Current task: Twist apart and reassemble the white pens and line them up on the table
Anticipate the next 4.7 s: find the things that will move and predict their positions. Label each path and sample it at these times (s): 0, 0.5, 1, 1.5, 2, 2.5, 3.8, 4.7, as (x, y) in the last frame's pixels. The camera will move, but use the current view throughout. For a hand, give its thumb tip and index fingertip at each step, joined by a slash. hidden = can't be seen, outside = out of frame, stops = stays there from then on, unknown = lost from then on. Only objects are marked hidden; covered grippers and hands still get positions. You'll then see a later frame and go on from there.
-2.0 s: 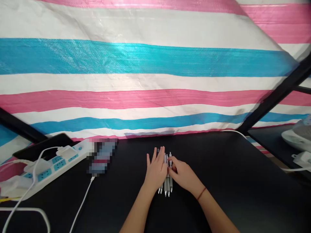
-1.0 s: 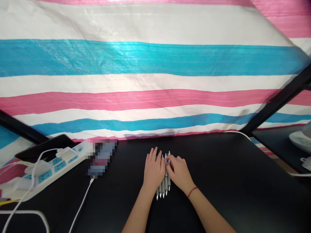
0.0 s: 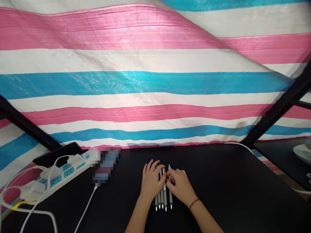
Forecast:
white pen with grey grip: (171, 188) (175, 168) (172, 166) (169, 166) (165, 165) (166, 165) (172, 165) (173, 166)
left hand: (163, 174)/(165, 168) (164, 170)/(164, 158) (161, 169)/(164, 165) (155, 164)/(158, 161) (150, 163)/(152, 162) (152, 163)/(153, 161) (158, 166)/(157, 162) (158, 167)/(158, 158)
right hand: (170, 179)/(168, 180) (177, 164)/(176, 163) (184, 160)/(184, 168) (181, 161)/(182, 173) (178, 166)/(177, 165) (180, 164)/(179, 166) (187, 160)/(187, 170) (187, 160)/(188, 170)

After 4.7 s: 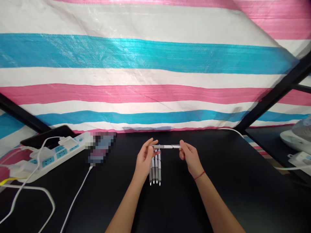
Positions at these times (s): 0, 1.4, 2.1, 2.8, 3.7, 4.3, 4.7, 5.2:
white pen with grey grip: (167, 147) (160, 146) (164, 145) (164, 145) (165, 144) (166, 144) (167, 145) (172, 141)
left hand: (152, 147)/(153, 139) (151, 145)/(149, 142) (152, 146)/(153, 143) (152, 146)/(153, 143) (152, 146)/(153, 147) (155, 148)/(155, 145) (152, 146)/(154, 153) (149, 145)/(151, 150)
right hand: (181, 141)/(181, 151) (177, 144)/(177, 148) (182, 142)/(180, 148) (181, 142)/(182, 148) (183, 142)/(181, 142) (185, 141)/(182, 140) (184, 142)/(183, 140) (192, 139)/(190, 137)

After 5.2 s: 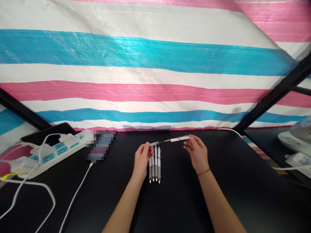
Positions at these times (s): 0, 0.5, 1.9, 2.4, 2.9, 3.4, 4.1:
white pen with grey grip: (172, 140) (175, 135) (168, 143) stops
left hand: (149, 143)/(151, 148) (147, 143)/(148, 146) (155, 145)/(155, 144) (157, 147)/(157, 144) (157, 148)/(157, 144) (156, 148)/(156, 144) (155, 147)/(155, 143)
right hand: (191, 138)/(190, 136) (193, 137)/(192, 136) (186, 139)/(185, 137) (186, 139)/(184, 140) (186, 139)/(184, 142) stops

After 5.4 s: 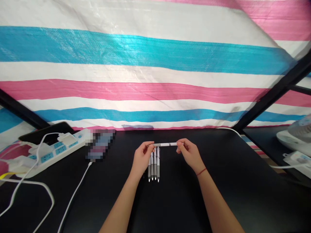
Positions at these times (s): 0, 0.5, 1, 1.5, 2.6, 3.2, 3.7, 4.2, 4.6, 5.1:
white pen with grey grip: (164, 145) (166, 144) (176, 151) (175, 152) (173, 155) (174, 156) stops
left hand: (153, 145)/(154, 143) (153, 144)/(155, 144) (173, 158)/(177, 155) (173, 162)/(176, 159) (173, 162)/(175, 160) (174, 163)/(176, 162) stops
right hand: (178, 143)/(177, 145) (181, 140)/(181, 148) (182, 140)/(185, 135) (178, 145)/(179, 134) (175, 147)/(177, 139) stops

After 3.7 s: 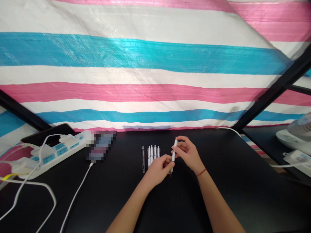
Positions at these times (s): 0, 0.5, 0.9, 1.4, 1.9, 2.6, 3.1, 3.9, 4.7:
white pen with grey grip: (173, 157) (174, 157) (173, 157) (174, 157) (156, 141) (175, 142) stops
white pen with grey grip: (158, 153) (158, 153) (158, 153) (158, 153) (158, 153) (158, 153) (159, 166) (166, 155) (167, 149)
white pen with grey grip: (155, 154) (155, 154) (155, 154) (155, 154) (155, 154) (155, 154) (155, 154) (155, 149) (157, 148)
white pen with grey grip: (152, 156) (152, 156) (152, 156) (152, 156) (152, 156) (152, 156) (152, 156) (152, 148) (153, 147)
white pen with grey grip: (149, 158) (149, 158) (149, 158) (149, 158) (149, 158) (149, 158) (149, 158) (149, 149) (150, 148)
left hand: (174, 164)/(175, 162) (174, 164)/(175, 164) (175, 164)/(175, 164) (175, 165)/(175, 164) (160, 149)/(160, 147) (161, 152)/(161, 148) (159, 153)/(161, 152) (164, 158)/(162, 160) (162, 152)/(164, 153)
right hand: (174, 147)/(176, 139) (175, 147)/(176, 139) (174, 148)/(175, 140) (174, 148)/(175, 140) (165, 156)/(163, 156) (178, 148)/(180, 152) (177, 147)/(179, 152) (172, 145)/(172, 148) (179, 142)/(179, 148)

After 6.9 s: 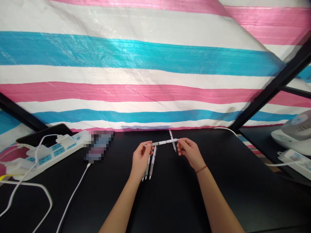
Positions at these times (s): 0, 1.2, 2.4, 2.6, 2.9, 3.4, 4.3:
white pen with grey grip: (162, 142) (164, 143) (164, 143) (165, 143) (165, 142) (171, 136) (169, 138)
left hand: (150, 145)/(152, 143) (153, 146)/(154, 143) (153, 145)/(153, 144) (154, 146)/(154, 143) (148, 144)/(150, 148) (144, 142)/(145, 144) (147, 143)/(146, 143)
right hand: (181, 140)/(179, 144) (181, 139)/(179, 144) (182, 139)/(180, 141) (182, 139)/(181, 142) (183, 139)/(182, 140) (188, 136)/(187, 136) (187, 137)/(186, 135)

